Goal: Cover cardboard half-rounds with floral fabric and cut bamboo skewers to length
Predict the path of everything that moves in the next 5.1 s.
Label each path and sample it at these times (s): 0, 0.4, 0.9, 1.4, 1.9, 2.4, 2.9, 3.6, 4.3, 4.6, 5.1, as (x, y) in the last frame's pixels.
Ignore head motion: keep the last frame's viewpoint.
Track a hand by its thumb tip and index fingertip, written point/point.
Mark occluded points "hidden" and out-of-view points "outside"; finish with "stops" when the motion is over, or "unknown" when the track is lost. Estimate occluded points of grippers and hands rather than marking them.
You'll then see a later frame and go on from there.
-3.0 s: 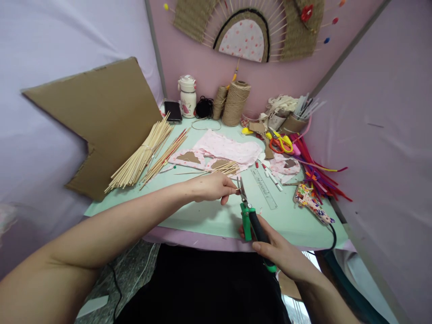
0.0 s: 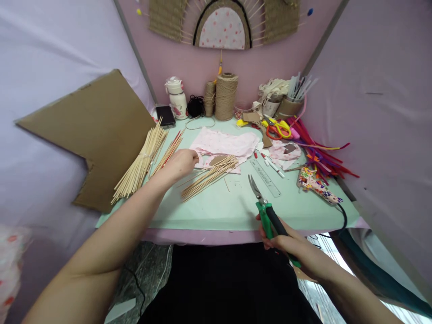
bamboo skewer: hidden hidden hidden hidden (244, 180) (245, 187) (248, 190) stops
left hand: (193, 163)/(193, 168) (193, 161)/(192, 162) (195, 160)/(196, 158) (216, 162)/(217, 167) (240, 186)/(242, 184) (245, 190)/(242, 195) (251, 194)/(245, 200) stops
right hand: (267, 242)/(252, 222) (268, 241)/(259, 231) unknown

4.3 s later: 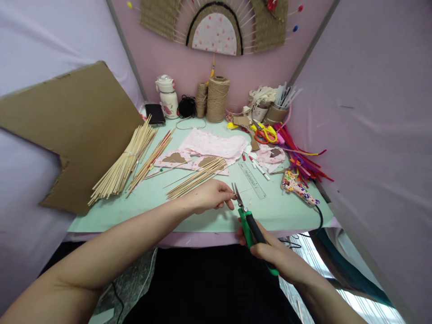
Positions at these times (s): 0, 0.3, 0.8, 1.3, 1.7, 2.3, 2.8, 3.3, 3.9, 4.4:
bamboo skewer: (234, 195) (233, 196) (233, 195) (235, 196) (230, 198) (187, 154) hidden hidden hidden hidden
left hand: (235, 199)/(232, 205) (234, 199)/(232, 205) (234, 199)/(232, 205) (234, 201)/(232, 207) (231, 202)/(226, 207) (177, 157)/(181, 156) (198, 167)/(200, 171) (210, 161)/(211, 165) (232, 194)/(227, 197) (235, 200)/(233, 204)
right hand: (249, 252)/(235, 233) (249, 252)/(234, 233) (249, 253)/(233, 232) (248, 248)/(238, 235) (246, 244)/(244, 241) (250, 248)/(238, 224) (248, 253)/(237, 225) (249, 255)/(237, 225) (252, 254)/(236, 234) (252, 254)/(239, 238)

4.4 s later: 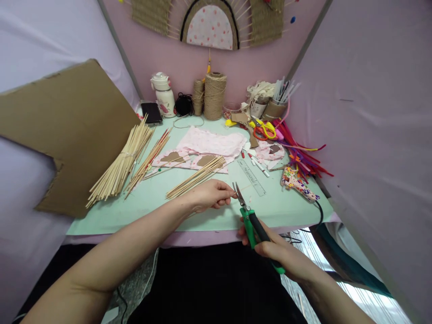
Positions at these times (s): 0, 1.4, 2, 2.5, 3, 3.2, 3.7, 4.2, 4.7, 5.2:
bamboo skewer: (234, 193) (232, 196) (230, 202) (230, 203) (230, 204) (228, 205) (201, 170) (182, 155) hidden hidden
left hand: (235, 198)/(232, 202) (233, 199)/(229, 203) (230, 206)/(227, 211) (232, 206)/(227, 211) (227, 208)/(227, 213) (226, 209)/(226, 213) (196, 173)/(200, 173) (177, 157)/(179, 158) (198, 167)/(200, 170) (206, 167)/(210, 169)

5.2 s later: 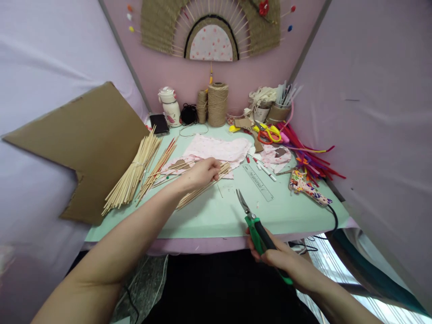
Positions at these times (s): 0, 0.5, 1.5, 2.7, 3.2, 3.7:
bamboo skewer: (219, 168) (232, 189) (238, 201) (239, 202) (237, 207) (197, 161)
left hand: (212, 173)/(215, 175) (228, 195)/(229, 197) (238, 205)/(237, 210) (239, 206)/(237, 211) (238, 209)/(235, 215) (191, 169)/(196, 167)
right hand: (260, 261)/(243, 241) (262, 261)/(243, 241) (259, 258)/(244, 244) (258, 258)/(244, 240) (254, 254)/(249, 248) (260, 255)/(254, 248)

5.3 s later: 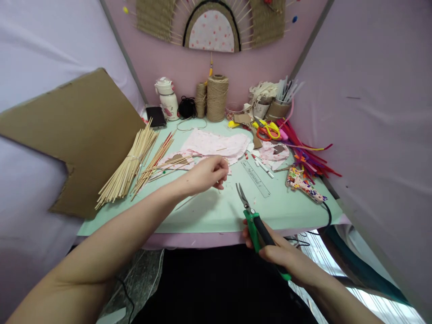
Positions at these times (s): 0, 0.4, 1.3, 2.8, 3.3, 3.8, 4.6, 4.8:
bamboo skewer: (225, 169) (230, 189) (236, 197) (236, 199) (227, 193) (185, 157) hidden hidden
bamboo skewer: hidden hidden hidden hidden hidden hidden (207, 153) (219, 164)
left hand: (221, 175)/(223, 176) (227, 196)/(229, 196) (230, 204)/(234, 203) (228, 206)/(234, 204) (218, 198)/(224, 196) (179, 158)/(181, 157) (203, 156)/(206, 156) (213, 167)/(214, 169)

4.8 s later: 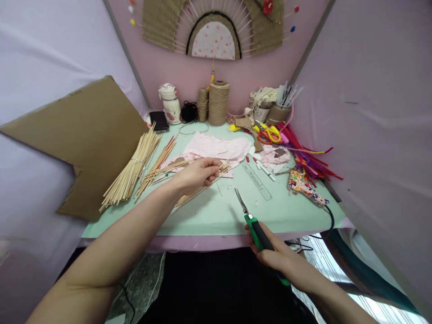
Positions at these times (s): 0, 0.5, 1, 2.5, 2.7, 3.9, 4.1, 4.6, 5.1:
bamboo skewer: (221, 167) (234, 192) (238, 198) (237, 206) (236, 208) hidden hidden hidden hidden
bamboo skewer: hidden hidden hidden hidden hidden hidden hidden (235, 183) (242, 194)
left hand: (216, 170)/(216, 172) (234, 196)/(232, 199) (238, 204)/(236, 207) (240, 210)/(235, 214) (237, 212)/(234, 217) (215, 171)/(212, 176) (215, 168)/(210, 174) (232, 184)/(231, 190) (238, 198)/(237, 203)
right hand: (257, 257)/(241, 229) (257, 254)/(241, 230) (257, 254)/(241, 225) (252, 254)/(245, 246) (252, 250)/(247, 244) (259, 251)/(246, 226) (259, 251)/(246, 227) (260, 257)/(242, 233) (259, 253)/(242, 230)

